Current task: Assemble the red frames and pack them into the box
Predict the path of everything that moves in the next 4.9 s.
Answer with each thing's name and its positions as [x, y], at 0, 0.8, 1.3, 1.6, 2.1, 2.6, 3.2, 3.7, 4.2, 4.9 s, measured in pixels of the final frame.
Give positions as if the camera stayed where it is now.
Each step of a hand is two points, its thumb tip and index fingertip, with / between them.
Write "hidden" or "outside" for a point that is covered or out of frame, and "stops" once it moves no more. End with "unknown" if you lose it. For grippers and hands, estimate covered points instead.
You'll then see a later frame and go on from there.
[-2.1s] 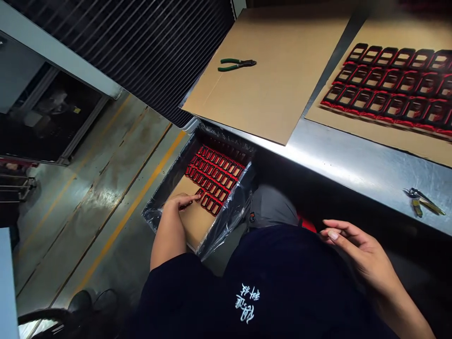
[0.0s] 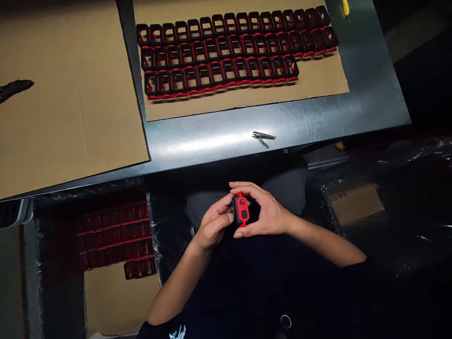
red and black plastic frame: [241, 209] [242, 213] [238, 211] [240, 207] [240, 208] [238, 211] [235, 200] [232, 202] [234, 204] [237, 206]
left hand: [235, 217]/[245, 198] [242, 226]/[249, 198] [243, 225]/[236, 188] [243, 221]/[235, 181] [239, 218]/[233, 182] [239, 220]/[231, 182] [242, 219]/[226, 180] [245, 216]/[223, 181] [245, 216]/[223, 184] [242, 209]/[203, 225]
right hand: [233, 241]/[228, 193] [235, 237]/[229, 197] [260, 222]/[243, 190] [256, 206]/[245, 213] [253, 205]/[244, 215] [251, 198]/[242, 211] [242, 215]/[236, 215] [242, 218]/[235, 220] [243, 217]/[238, 221] [237, 222]/[237, 208]

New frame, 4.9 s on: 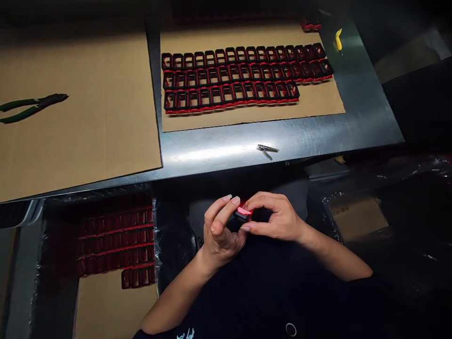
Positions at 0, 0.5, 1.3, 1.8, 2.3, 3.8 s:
red and black plastic frame: [243, 213] [247, 211] [239, 216] [245, 218] [239, 222] [233, 219]
left hand: [246, 217]/[214, 226] [250, 220]/[220, 221] [264, 235]/[211, 194] [255, 228]/[245, 192] [251, 238]/[233, 204] [247, 241]/[229, 203]
right hand: [242, 228]/[243, 215] [252, 222]/[241, 206] [249, 209]/[238, 218] [240, 221]/[250, 216] [247, 224]/[239, 221] [245, 238]/[239, 222]

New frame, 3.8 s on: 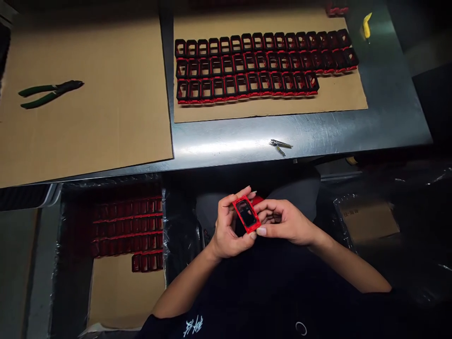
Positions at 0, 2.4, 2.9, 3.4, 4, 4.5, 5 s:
red and black plastic frame: [246, 214] hidden hidden [130, 264] stops
red and black plastic frame: [311, 83] [323, 72] [277, 146] [265, 215] [263, 217] [263, 221] [263, 223]
red and black plastic frame: [300, 84] [307, 73] [267, 158] [246, 208] [239, 218] [236, 223] [240, 221]
right hand: [255, 234]/[248, 217] [302, 107]/[296, 103] [271, 167]/[270, 164] [256, 238]/[247, 186] [252, 242]/[243, 193] [252, 240]/[244, 199] [252, 246]/[243, 203]

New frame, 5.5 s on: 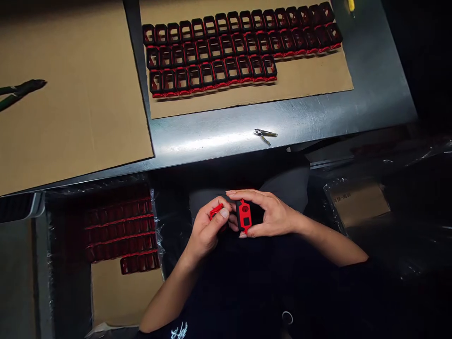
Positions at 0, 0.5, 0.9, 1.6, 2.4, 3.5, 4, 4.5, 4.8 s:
red and black plastic frame: [244, 216] [245, 212] [244, 212] [247, 208] [243, 205] [245, 207] [245, 205] [248, 206] [252, 209]
red and black plastic frame: [217, 212] [222, 213] [221, 214] [234, 224] [217, 216] [208, 213] [209, 211] [216, 211] [223, 213]
left hand: [229, 208]/[231, 213] [240, 215]/[232, 214] [241, 218]/[232, 213] [241, 217]/[243, 215] [241, 218]/[229, 210] [228, 211]/[219, 208] [229, 208]/[220, 206] [239, 213]/[227, 210] [248, 216]/[236, 210]
right hand: [240, 239]/[226, 197] [241, 240]/[228, 195] [242, 238]/[227, 192] [254, 223]/[248, 221] [249, 223]/[250, 224] [252, 225]/[250, 219] [257, 218]/[253, 214] [262, 208]/[251, 213] [266, 207]/[252, 217]

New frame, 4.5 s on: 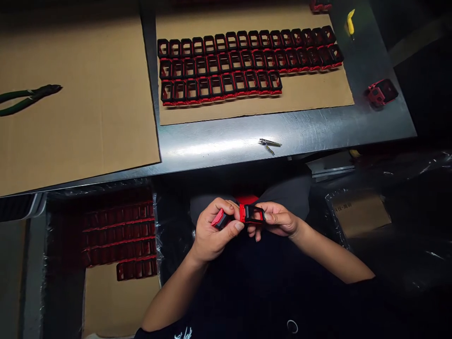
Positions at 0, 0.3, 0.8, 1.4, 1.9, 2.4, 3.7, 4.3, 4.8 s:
red and black plastic frame: [252, 215] [256, 218] [254, 216] [254, 209] [246, 212] [242, 222] [237, 216] [243, 207] [147, 252]
red and black plastic frame: [221, 219] [228, 221] [224, 219] [229, 224] [230, 221] [225, 231] [226, 223] [219, 221] [142, 261]
left hand: [244, 222]/[232, 218] [253, 225]/[241, 218] [241, 220]/[235, 215] [247, 225]/[238, 222] [250, 237]/[234, 199] [254, 249]/[231, 211] [246, 244]/[225, 197] [236, 232]/[231, 200] [160, 251]/[153, 242]
right hand: [265, 217]/[254, 221] [270, 217]/[254, 225] [269, 209]/[266, 224] [262, 192]/[262, 206] [250, 231]/[252, 231] [256, 222]/[248, 216] [246, 230]/[241, 215] [251, 216]/[245, 201] [226, 233]/[212, 223]

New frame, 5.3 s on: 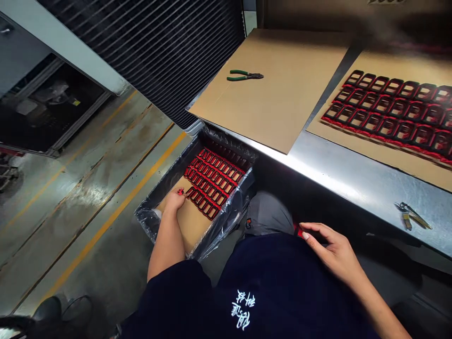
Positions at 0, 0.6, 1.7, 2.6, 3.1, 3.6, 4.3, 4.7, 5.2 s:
red and black plastic frame: [189, 192] [210, 194] stops
red and black plastic frame: [180, 193] [335, 241] [347, 259] [342, 252] [342, 249] [345, 250] [346, 250] [339, 242] [338, 240]
left hand: [192, 184]/[188, 183] [336, 209]/[337, 240] [352, 253]/[348, 254] [334, 254]/[348, 251] [340, 238]/[348, 252] [354, 269]/[351, 247] [328, 256]/[352, 239] [320, 244]/[347, 218] [335, 264]/[346, 217]
right hand: [305, 234]/[300, 227] [312, 251]/[339, 218] [317, 266]/[355, 237] [316, 267]/[348, 227] [316, 262]/[345, 225] [331, 276]/[357, 233] [369, 272]/[341, 263] [340, 265]/[333, 259] [338, 261]/[332, 258]

